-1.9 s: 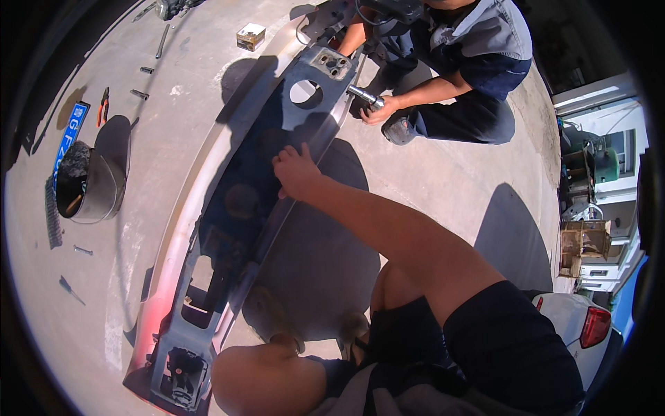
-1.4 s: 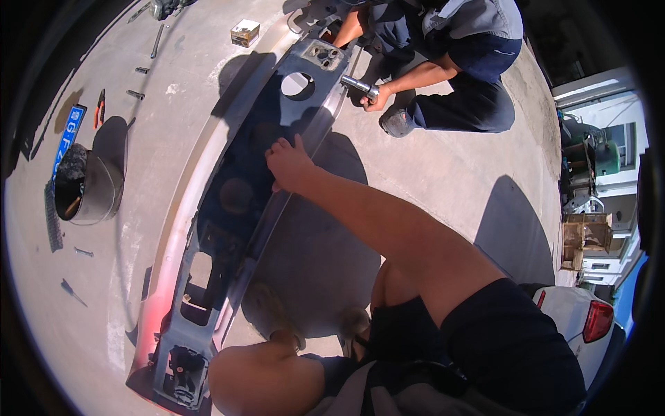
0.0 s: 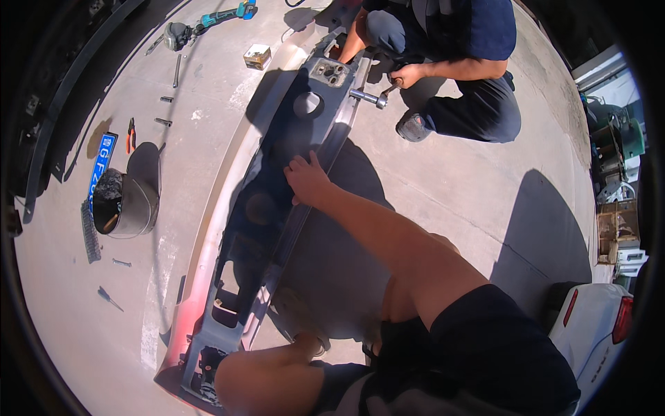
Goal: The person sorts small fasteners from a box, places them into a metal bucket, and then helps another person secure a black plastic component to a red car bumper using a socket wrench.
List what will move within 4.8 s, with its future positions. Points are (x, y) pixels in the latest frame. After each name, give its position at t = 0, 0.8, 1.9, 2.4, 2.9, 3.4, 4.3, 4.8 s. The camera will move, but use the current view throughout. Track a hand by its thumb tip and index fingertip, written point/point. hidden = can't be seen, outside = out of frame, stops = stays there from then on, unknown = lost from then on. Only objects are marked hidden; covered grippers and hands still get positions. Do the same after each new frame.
red bumper with dark perforated beam: (264, 200) (271, 186) (274, 183) (271, 186) stops
left hand: (283, 342)/(284, 347) (273, 248)/(230, 206) (276, 256)/(267, 230) stops

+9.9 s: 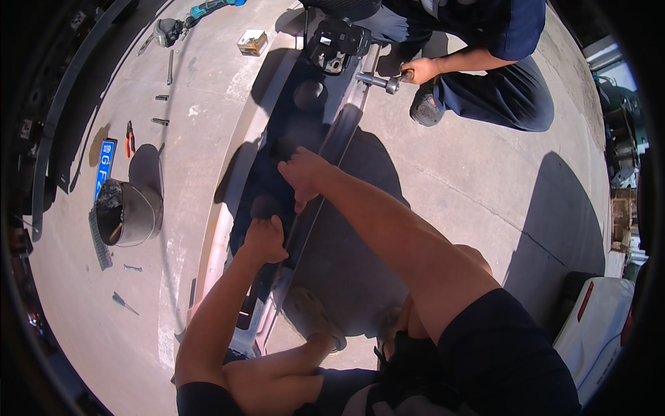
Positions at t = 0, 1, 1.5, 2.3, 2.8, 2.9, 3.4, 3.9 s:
red bumper with dark perforated beam: (273, 182) (275, 182) (274, 188) (280, 203) (283, 197) (278, 193) (285, 191) (285, 183)
left hand: (285, 255)/(271, 224) (286, 255)/(273, 226) (266, 168)/(250, 159) (274, 160)/(264, 178) (279, 169)/(269, 185) (273, 168)/(264, 183) (270, 173)/(263, 187) (272, 155)/(271, 172)
right hand: (304, 209)/(292, 174) (304, 211)/(295, 175) (302, 205)/(293, 173) (308, 208)/(297, 176) (311, 214)/(297, 183) (291, 192)/(305, 162) (302, 171)/(344, 188) (304, 173)/(344, 188)

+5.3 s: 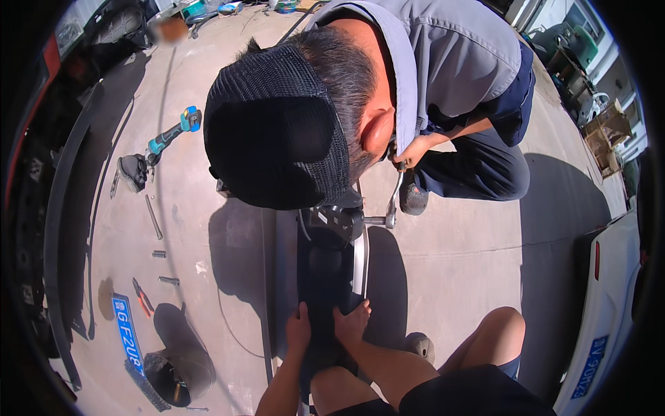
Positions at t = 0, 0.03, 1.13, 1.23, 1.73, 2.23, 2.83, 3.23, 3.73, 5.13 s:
red bumper with dark perforated beam: (322, 317) (323, 318) (323, 318) (322, 318) (322, 318) (322, 318) (321, 318) (320, 316) (320, 317) (330, 328)
left hand: (303, 303)/(304, 311) (304, 304)/(305, 311) (303, 302)/(304, 315) (302, 303)/(303, 316) (302, 302)/(303, 315) (302, 302)/(304, 314) (302, 303)/(304, 314) (302, 302)/(304, 316) (301, 303)/(303, 315) (421, 170)/(414, 208)
right hand: (334, 308)/(369, 301) (335, 308)/(370, 301) (336, 307)/(369, 300) (335, 307)/(369, 300) (335, 306)/(369, 299) (335, 306)/(369, 300) (334, 307)/(369, 300) (334, 307)/(368, 300) (333, 306)/(367, 299) (385, 202)/(386, 217)

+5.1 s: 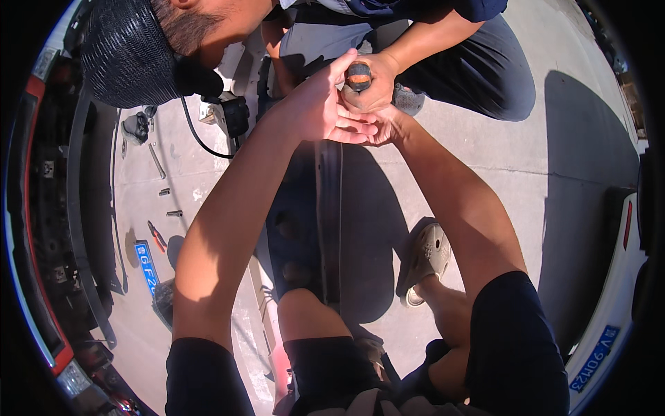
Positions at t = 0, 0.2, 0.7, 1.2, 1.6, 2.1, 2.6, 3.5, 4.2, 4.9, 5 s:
ratchet socket wrench with black and orange handle: (359, 85) (368, 134) (347, 120) (340, 144) (357, 156) (353, 147) (346, 162) (353, 156) (345, 154) (360, 151) (364, 152)
left hand: (353, 46)/(369, 98) (373, 113)/(382, 136) (390, 127)/(386, 140) (368, 146)/(368, 163) (380, 189)/(372, 197) (385, 174)/(380, 178) (386, 190)/(381, 186) (397, 184)/(387, 184) (361, 177)/(362, 174) (378, 200)/(375, 184) (381, 200)/(377, 185)
right hand: (344, 97)/(342, 113) (341, 118)/(348, 117) (374, 156)/(379, 157) (346, 149)/(361, 160) (338, 109)/(344, 117) (334, 119)/(341, 124) (338, 123)/(346, 118) (343, 128)/(344, 127) (334, 124)/(336, 123) (335, 126)/(335, 128) (337, 125)/(337, 129)

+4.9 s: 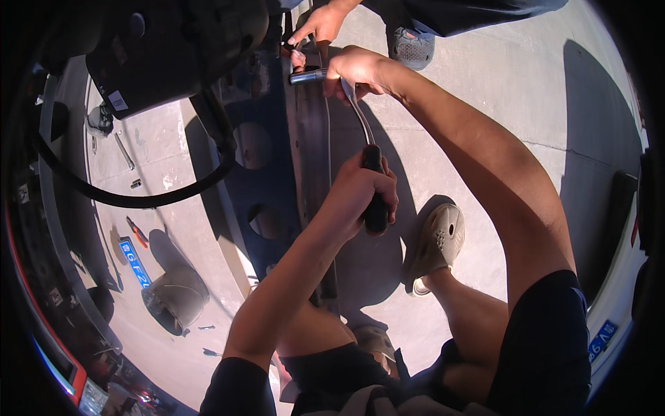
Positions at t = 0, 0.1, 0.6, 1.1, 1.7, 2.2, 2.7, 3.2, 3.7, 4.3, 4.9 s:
ratchet socket wrench with black and orange handle: (369, 139) (372, 140) (351, 125) (346, 120) (364, 143) (368, 144) (372, 144) (373, 149) (367, 148) (344, 140) (366, 153)
left hand: (390, 197)/(385, 171) (393, 196)/(387, 172) (362, 155)/(358, 150) (361, 143)/(370, 140) (391, 177)/(381, 182) (389, 177)/(382, 181) (395, 168)/(387, 172) (393, 152)/(387, 152) (388, 158)/(381, 159) (363, 176)/(358, 184) (394, 166)/(384, 180)
right hand: (326, 88)/(326, 91) (329, 87)/(328, 91) (327, 91)/(321, 86) (318, 63)/(316, 72) (335, 70)/(333, 81) (337, 68)/(336, 75) (337, 62)/(340, 69) (331, 60)/(336, 70) (331, 64)/(334, 75) (323, 70)/(323, 85) (334, 64)/(341, 73)

